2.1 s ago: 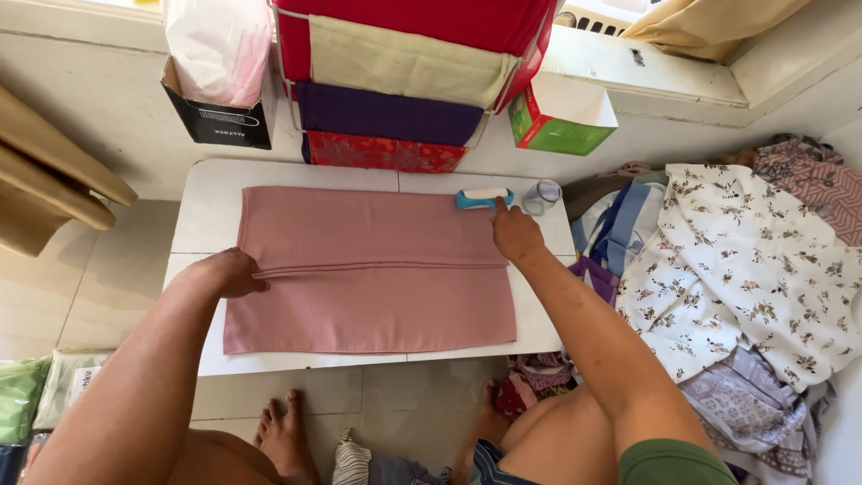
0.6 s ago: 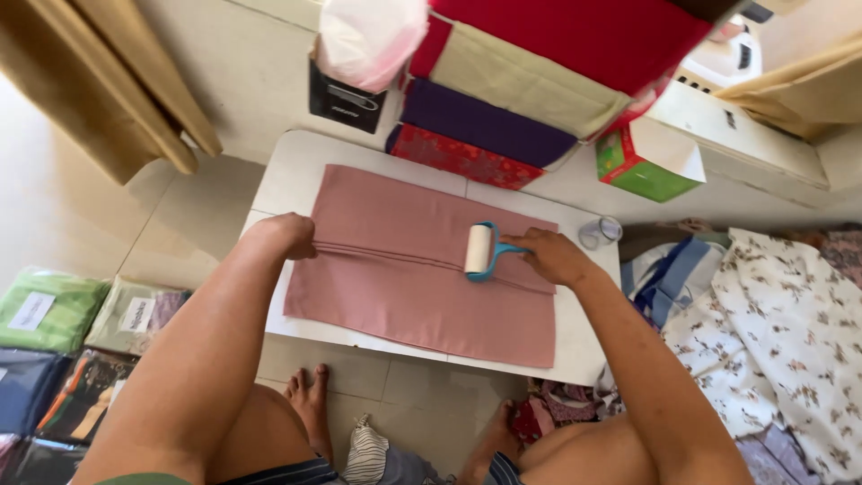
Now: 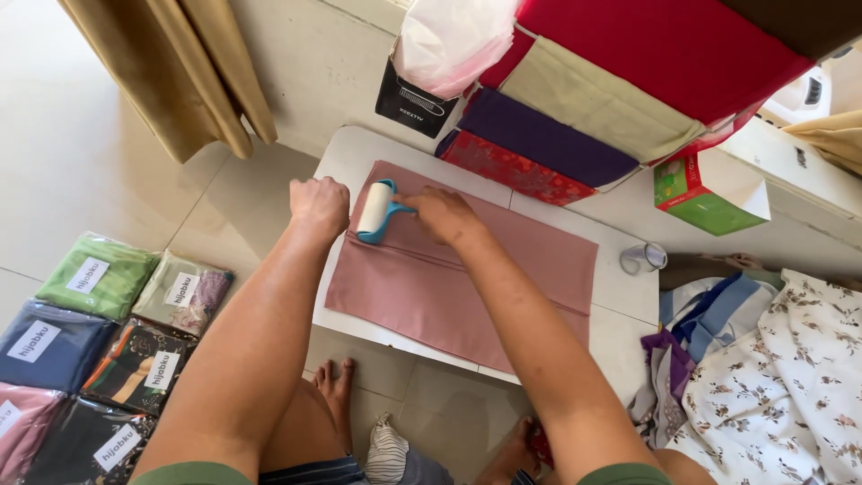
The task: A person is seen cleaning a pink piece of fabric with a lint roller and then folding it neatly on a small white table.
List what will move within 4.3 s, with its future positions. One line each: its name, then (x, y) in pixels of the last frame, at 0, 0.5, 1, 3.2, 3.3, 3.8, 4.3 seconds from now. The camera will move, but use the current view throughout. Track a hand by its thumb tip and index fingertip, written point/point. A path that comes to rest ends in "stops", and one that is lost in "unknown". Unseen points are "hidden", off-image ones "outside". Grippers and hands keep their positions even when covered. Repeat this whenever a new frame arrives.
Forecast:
blue lint roller with white roll: (381, 212) (484, 233) (606, 255) (554, 249) (577, 261) (571, 255) (586, 232)
left hand: (336, 207)/(333, 204) (315, 212)/(340, 204) (336, 242)/(342, 235) (338, 254)/(337, 236) (342, 252)/(341, 228) (344, 234)/(350, 224) (338, 240)/(338, 232)
right hand: (419, 215)/(394, 198) (525, 245)/(500, 224) (641, 266)/(620, 247) (594, 256)/(570, 239) (613, 267)/(593, 251) (598, 273)/(596, 264) (593, 255)/(603, 240)

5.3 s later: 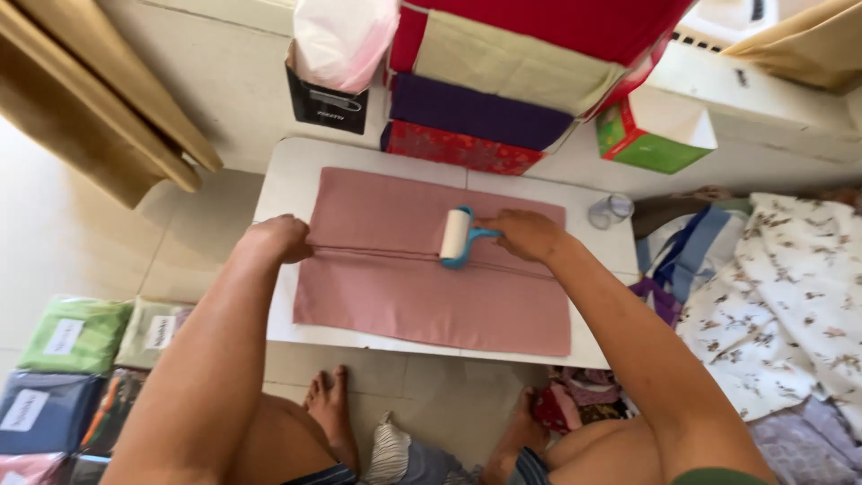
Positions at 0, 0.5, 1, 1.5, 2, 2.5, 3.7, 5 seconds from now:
blue lint roller with white roll: (461, 237) (323, 213) (491, 240) (549, 221) (414, 206) (342, 190) (526, 290) (532, 290)
left hand: (311, 255)/(303, 242) (295, 245)/(296, 224) (313, 261)/(306, 255) (316, 264)/(303, 251) (328, 269)/(313, 251) (326, 270)/(313, 245) (327, 323)/(318, 302) (364, 216)/(351, 189)
right hand: (499, 242)/(474, 227) (358, 222)/(336, 207) (528, 246)/(505, 230) (583, 229)/(563, 212) (444, 199)/(418, 189) (355, 175)/(357, 174) (567, 299)/(544, 283) (572, 290)/(550, 277)

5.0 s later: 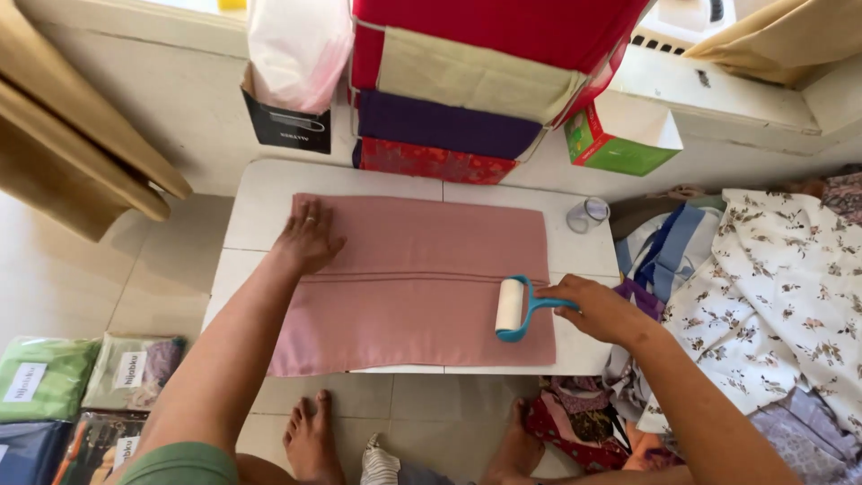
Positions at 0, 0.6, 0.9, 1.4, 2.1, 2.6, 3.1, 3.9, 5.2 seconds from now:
blue lint roller with white roll: (517, 307) (495, 290) (501, 294) (560, 305) (539, 306) (488, 245) (644, 127) stops
pink piece of fabric: (418, 280) (418, 280) (418, 280) (418, 280) (418, 280) (418, 280) (418, 280) (418, 280) (324, 299)
left hand: (340, 237)/(326, 209) (322, 300)/(329, 236) (295, 351)/(303, 283) (300, 353)/(296, 322) (308, 330)/(303, 309) (307, 332)/(297, 311) (300, 317)/(301, 314) (311, 328)/(312, 318) (267, 343)/(256, 340)
right hand: (558, 309)/(534, 295) (533, 295)/(511, 284) (537, 298)/(516, 289) (597, 315)/(575, 302) (588, 317)/(566, 303) (533, 260)/(516, 242) (666, 196)/(682, 163) (561, 328)/(571, 338) (485, 409)/(476, 398)

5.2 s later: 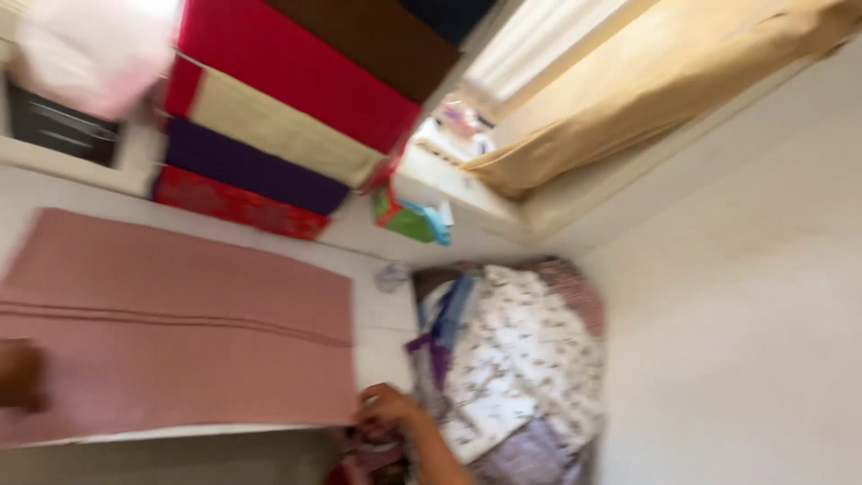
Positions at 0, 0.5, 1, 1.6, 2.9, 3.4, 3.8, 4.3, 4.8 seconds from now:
blue lint roller with white roll: (424, 220) (424, 220) (465, 161) (385, 319) (339, 318) (212, 330) (165, 346) (189, 340) (346, 335)
pink piece of fabric: (182, 327) (281, 296) stops
left hand: (105, 386)/(90, 386) (145, 379)/(135, 368) (137, 373)/(138, 358) (118, 377)/(121, 364) (93, 374)/(116, 346) (74, 341)/(79, 315) (80, 338)/(82, 312) (101, 338)/(109, 321) (102, 369)/(125, 361)
right hand: (366, 422)/(357, 413) (457, 163)/(484, 163) (482, 165)/(495, 150) (419, 316)/(401, 301) (348, 312)/(339, 301) (217, 323)/(192, 310) (170, 339)/(145, 325) (199, 338)/(182, 324) (368, 335)/(354, 320)

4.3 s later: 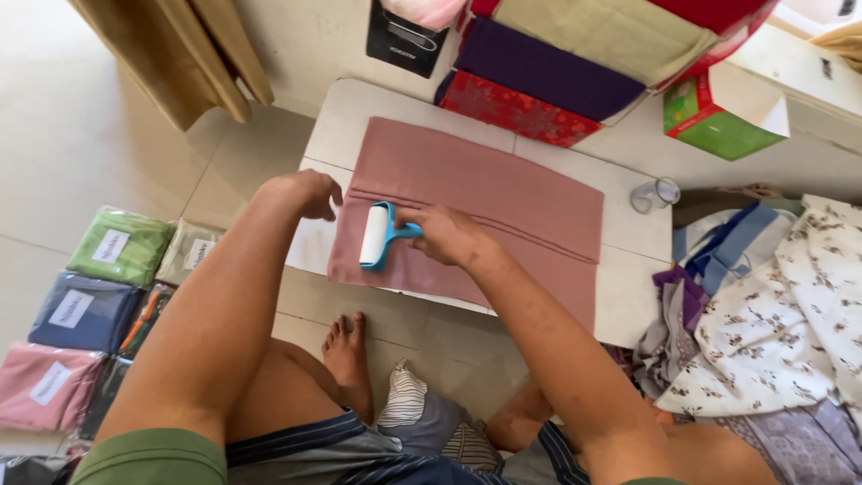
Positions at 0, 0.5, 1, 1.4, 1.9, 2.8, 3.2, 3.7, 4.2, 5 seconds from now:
blue lint roller with white roll: (381, 236) (521, 273) (596, 290) (615, 309) (531, 290) (361, 262) (498, 289) (608, 292) (478, 250) (480, 253)
left hand: (331, 222)/(336, 207) (329, 246)/(342, 244) (334, 250)/(333, 236) (323, 276)/(339, 244) (333, 234)/(345, 227) (333, 220)/(355, 222) (337, 227)/(363, 236) (336, 223)/(358, 232) (331, 203)/(348, 201) (347, 250)/(353, 199)
right hand: (409, 248)/(398, 231) (558, 292)/(547, 272) (636, 312)/(621, 293) (651, 326)/(636, 306) (564, 306)/(554, 287) (399, 282)/(387, 262) (537, 310)/(525, 287) (646, 316)/(632, 296) (507, 261)/(495, 239) (517, 274)/(508, 251)

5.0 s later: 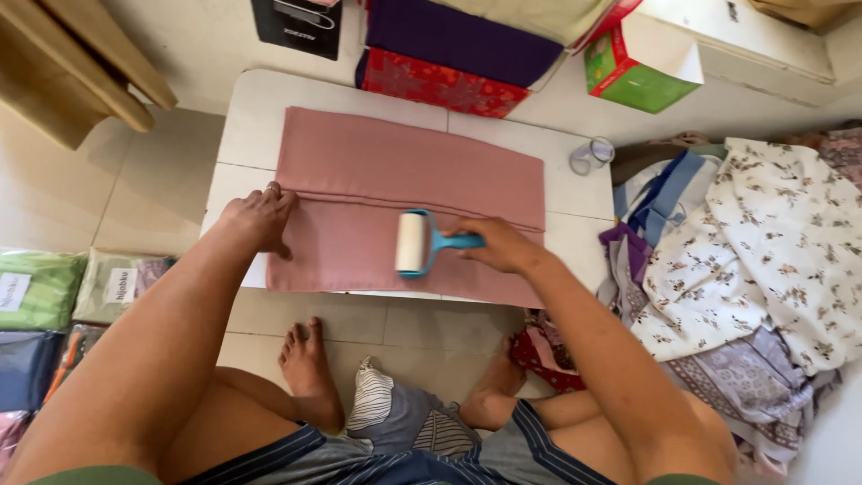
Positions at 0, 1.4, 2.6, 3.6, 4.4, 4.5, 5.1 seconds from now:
blue lint roller with white roll: (420, 242) (566, 286) (331, 254) (673, 60) (669, 85) stops
left hand: (287, 258)/(285, 204) (276, 259)/(285, 200) (267, 227)/(282, 189) (273, 234)/(292, 192) (287, 314)/(301, 259) (284, 300)/(300, 265) (269, 239)/(274, 237)
right hand: (461, 258)/(449, 236) (605, 297)/(587, 281) (371, 274)/(357, 251) (696, 74)/(707, 63) (527, 325)/(520, 288) (536, 317)/(522, 286) (553, 260)/(547, 255)

